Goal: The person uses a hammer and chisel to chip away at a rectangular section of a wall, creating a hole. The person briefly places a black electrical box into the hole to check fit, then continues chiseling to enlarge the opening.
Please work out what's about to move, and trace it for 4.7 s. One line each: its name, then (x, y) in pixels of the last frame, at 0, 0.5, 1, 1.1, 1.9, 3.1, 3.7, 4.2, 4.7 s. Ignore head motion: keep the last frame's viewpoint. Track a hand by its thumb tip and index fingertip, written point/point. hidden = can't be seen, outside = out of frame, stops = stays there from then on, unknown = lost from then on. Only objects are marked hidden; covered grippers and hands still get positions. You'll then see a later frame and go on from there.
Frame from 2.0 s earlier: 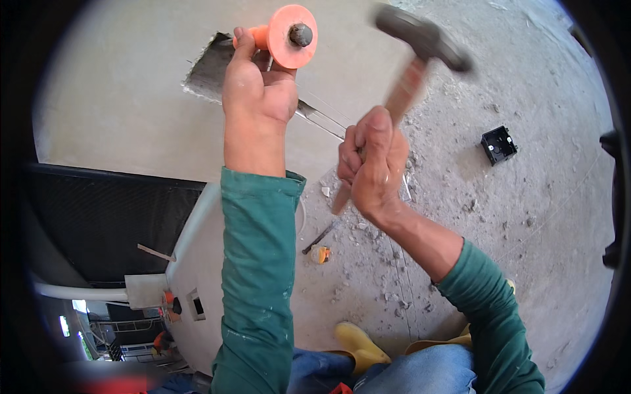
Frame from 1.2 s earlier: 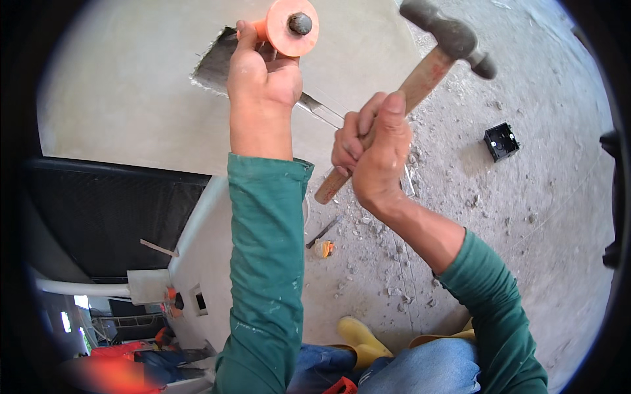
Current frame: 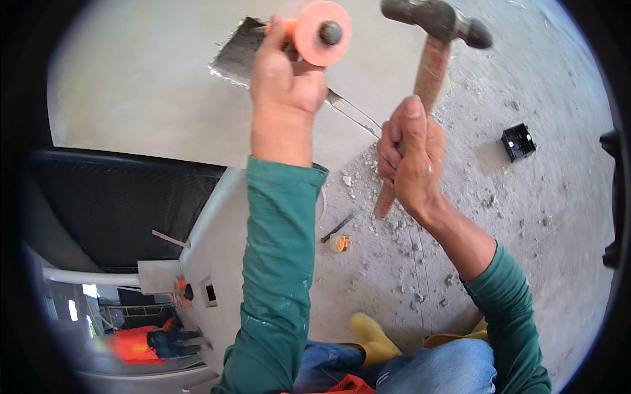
wooden-handled ball-peen hammer: (428, 81) (458, 119) (408, 70) (428, 81) (420, 76) (399, 85) (380, 66) (379, 60) (406, 64)
left hand: (275, 18)/(286, 19) (276, 27)/(290, 27) (274, 22)/(290, 19) (270, 22)/(285, 22) (271, 21)/(284, 20) (273, 32)/(283, 30) (275, 32)/(287, 28) (270, 29)/(283, 27) (280, 37)/(291, 35)
right hand: (415, 99)/(397, 138) (407, 125)/(391, 146) (402, 93)/(390, 133) (416, 92)/(391, 134) (405, 90)/(385, 122) (387, 113)/(382, 144) (390, 84)/(384, 124) (388, 71)/(384, 120) (408, 82)/(404, 125)

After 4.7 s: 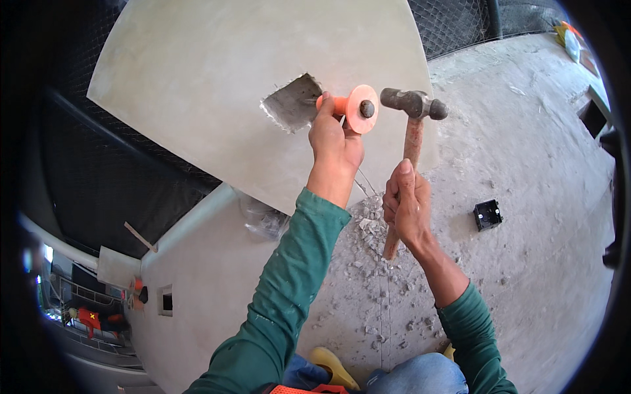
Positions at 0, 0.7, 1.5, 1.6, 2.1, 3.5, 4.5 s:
chisel with orange grip and guard: (346, 106) (340, 97) (337, 101) (336, 101) (341, 130) (335, 122) (334, 96)
wooden-handled ball-peen hammer: (411, 148) (393, 143) (387, 139) (410, 144) (417, 165) (402, 265) (403, 153)
left hand: (323, 97)/(332, 98) (315, 88)/(325, 88) (314, 93)/(320, 93) (311, 94)/(318, 93) (319, 123)/(327, 125) (308, 110)/(333, 101) (311, 93)/(329, 84)
right hand: (410, 162)/(398, 191) (392, 152)/(387, 184) (385, 153)/(381, 185) (398, 146)/(383, 180) (413, 179)/(402, 209) (395, 262)/(427, 236) (404, 183)/(436, 168)

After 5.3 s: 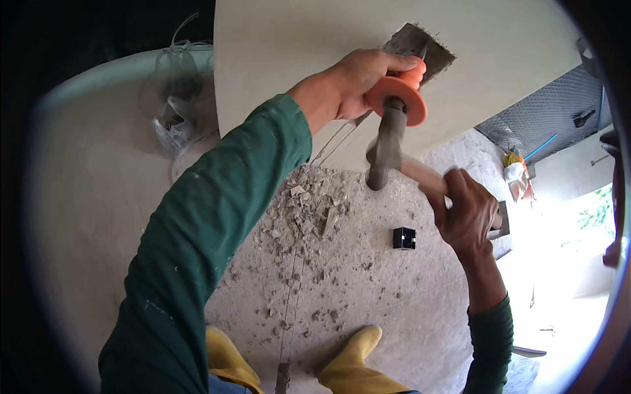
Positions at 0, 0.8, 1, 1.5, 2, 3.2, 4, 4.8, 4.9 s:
chisel with orange grip and guard: (404, 85) (404, 106) (428, 121) (424, 93) (422, 106) (398, 93) (393, 102) (383, 107) (385, 106)
wooden-handled ball-peen hammer: (422, 175) (422, 205) (454, 220) (422, 213) (425, 197) (400, 246) (400, 230) (383, 265) (381, 270)
left hand: (419, 58)/(416, 73) (419, 94)/(412, 92) (447, 99)/(438, 100) (446, 70)/(433, 81) (439, 79)/(433, 86) (420, 67)/(412, 82) (413, 74)/(404, 91) (402, 85)/(397, 102) (401, 84)/(395, 102)
right hand: (420, 192)/(450, 196) (419, 225)/(439, 227) (439, 236)/(440, 233) (419, 207)/(439, 208) (417, 209)/(434, 211) (406, 234)/(433, 229) (404, 231)/(431, 228) (390, 265)/(415, 252) (393, 259)/(419, 245)

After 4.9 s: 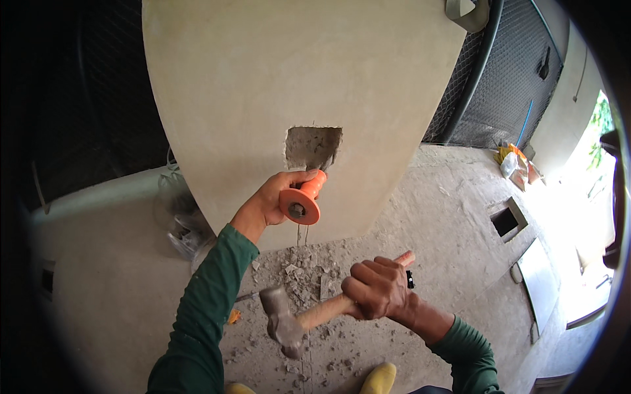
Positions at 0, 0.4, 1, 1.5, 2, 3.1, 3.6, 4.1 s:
chisel with orange grip and guard: (310, 190) (316, 206) (308, 185) (303, 191) (305, 187) (323, 188) (340, 200) (336, 202)
wooden-handled ball-peen hammer: (325, 310) (318, 312) (322, 253) (316, 258) (305, 257) (346, 253) (362, 257) (361, 277)
left hand: (313, 170)/(319, 183) (322, 185)/(326, 197) (314, 167)/(316, 182) (313, 171)/(316, 184) (314, 168)/(317, 180) (328, 168)/(332, 176) (338, 177)/(343, 184) (330, 180)/(335, 190)
right hand: (334, 301)/(353, 286) (330, 312)/(354, 296) (332, 273)/(352, 264) (330, 274)/(352, 265) (320, 278)/(342, 269) (353, 272)/(375, 265) (366, 269)/(382, 267) (364, 287)/(380, 280)

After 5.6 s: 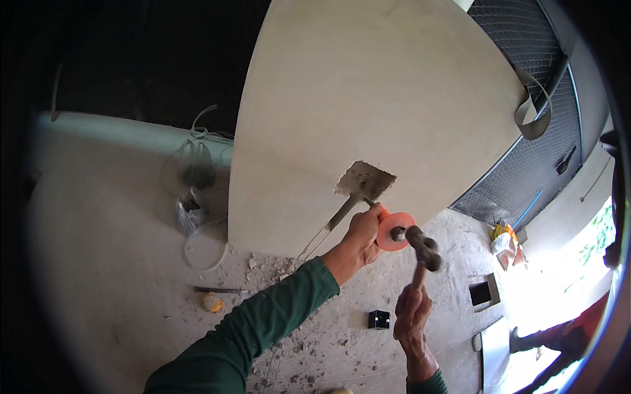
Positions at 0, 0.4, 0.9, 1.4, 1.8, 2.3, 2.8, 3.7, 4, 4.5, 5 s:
chisel with orange grip and guard: (386, 221) (384, 219) (378, 220) (388, 218) (407, 199) (411, 195) (404, 206) (404, 190) (398, 197) stops
wooden-handled ball-peen hammer: (419, 273) (415, 312) (395, 283) (418, 283) (433, 257) (441, 258) (451, 273) (433, 241) (428, 247) (455, 279) (443, 249)
left hand: (378, 204)/(387, 213) (372, 202)/(381, 210) (373, 203)/(378, 213) (382, 196)/(388, 204) (392, 178)/(406, 189) (392, 174)/(407, 186) (388, 184)/(397, 193) (388, 172)/(398, 180) (387, 181)/(390, 188) (389, 181)/(395, 191) (387, 179)/(394, 185)
right hand: (419, 292)/(404, 290) (408, 311)/(399, 306) (394, 294)/(391, 300) (418, 293)/(407, 299) (434, 278)/(417, 280) (439, 266)/(418, 276) (448, 287)/(424, 286) (437, 255)/(413, 271) (431, 260)/(409, 276) (447, 278)/(422, 280) (439, 258)/(412, 271)

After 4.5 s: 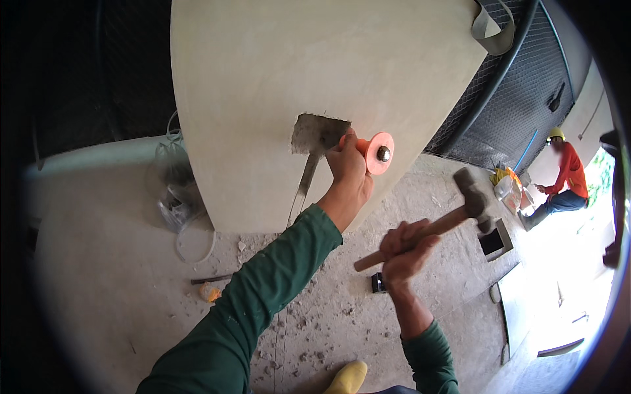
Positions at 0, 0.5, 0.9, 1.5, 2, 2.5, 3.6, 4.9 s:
chisel with orange grip and guard: (366, 148) (365, 145) (360, 153) (355, 158) (356, 143) (354, 142) (362, 159) (363, 169)
wooden-handled ball-peen hammer: (443, 225) (424, 193) (441, 207) (411, 197) (431, 203) (455, 201) (451, 245) (435, 247)
left hand: (349, 130)/(357, 139) (347, 129)/(357, 134) (345, 135)/(352, 144) (341, 140)/(347, 146) (338, 129)/(347, 134) (335, 136)/(348, 138) (344, 143)/(356, 150) (351, 138)/(357, 156)
right hand: (432, 225)/(405, 231) (419, 203)/(393, 223) (438, 221)/(408, 226) (413, 211)/(391, 232) (422, 210)/(397, 227) (449, 219)/(419, 224) (443, 262)/(419, 251) (419, 268)/(407, 267)

